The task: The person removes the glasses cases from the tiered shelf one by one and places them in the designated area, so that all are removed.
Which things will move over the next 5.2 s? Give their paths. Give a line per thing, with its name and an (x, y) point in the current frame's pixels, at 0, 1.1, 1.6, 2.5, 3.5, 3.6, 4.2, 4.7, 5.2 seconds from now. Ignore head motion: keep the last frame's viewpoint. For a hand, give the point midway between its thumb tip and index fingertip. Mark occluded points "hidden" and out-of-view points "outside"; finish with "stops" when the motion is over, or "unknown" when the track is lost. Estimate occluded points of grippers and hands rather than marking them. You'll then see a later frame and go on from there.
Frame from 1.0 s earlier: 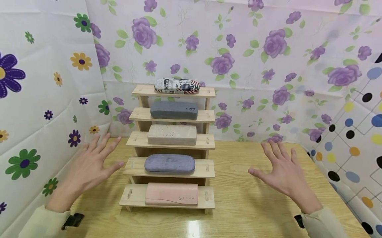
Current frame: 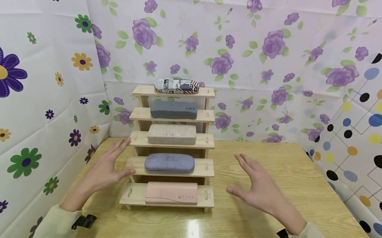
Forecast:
pink glasses case: (171, 193) (171, 193) (171, 193) (172, 193) (175, 194) (176, 194) (177, 195) (181, 194) (185, 196)
right hand: (229, 169) (195, 195) (190, 193) (190, 193) (191, 194) (191, 194) (191, 194) (195, 192) (198, 190)

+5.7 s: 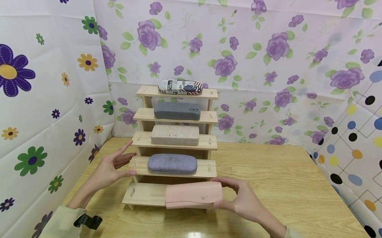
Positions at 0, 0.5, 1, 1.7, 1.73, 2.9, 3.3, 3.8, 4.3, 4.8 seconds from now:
pink glasses case: (194, 195) (214, 185) (236, 174) (257, 162) (257, 162) (254, 156) (250, 155) (243, 155) stops
right hand: (208, 189) (230, 180) (252, 171) (271, 161) (272, 160) (264, 153) (259, 152) (252, 150) stops

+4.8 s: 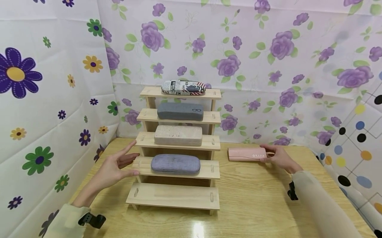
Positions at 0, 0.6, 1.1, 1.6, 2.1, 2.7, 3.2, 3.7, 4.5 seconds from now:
right hand: (256, 151) (256, 154) (256, 153) (255, 152) (261, 151) (254, 158) (248, 165) (240, 167) (214, 167)

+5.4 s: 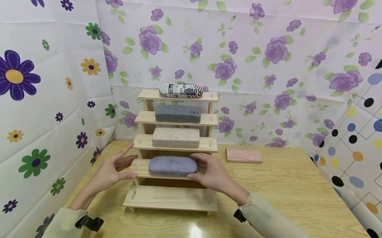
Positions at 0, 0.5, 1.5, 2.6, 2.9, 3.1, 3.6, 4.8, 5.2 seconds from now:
purple oval glasses case: (173, 166) (173, 166) (179, 167) (180, 168) (181, 168) (182, 168) (184, 168) (213, 172) (225, 171)
right hand: (187, 165) (185, 165) (188, 167) (188, 167) (189, 166) (190, 165) (193, 164) (222, 168) (235, 168)

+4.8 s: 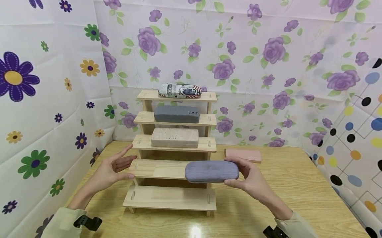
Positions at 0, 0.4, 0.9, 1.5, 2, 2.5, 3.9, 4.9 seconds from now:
purple oval glasses case: (212, 172) (225, 170) (240, 169) (253, 171) (251, 171) (246, 170) stops
right hand: (221, 168) (233, 168) (252, 166) (262, 168) (258, 167) (253, 166) stops

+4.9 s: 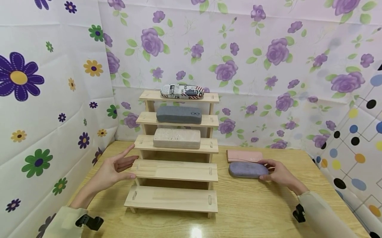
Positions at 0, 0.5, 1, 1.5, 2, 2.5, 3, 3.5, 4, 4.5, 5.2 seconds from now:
right hand: (254, 168) (256, 166) (254, 169) (246, 172) (235, 161) (214, 148) (197, 140) (193, 137) (193, 139) (190, 138) (189, 139)

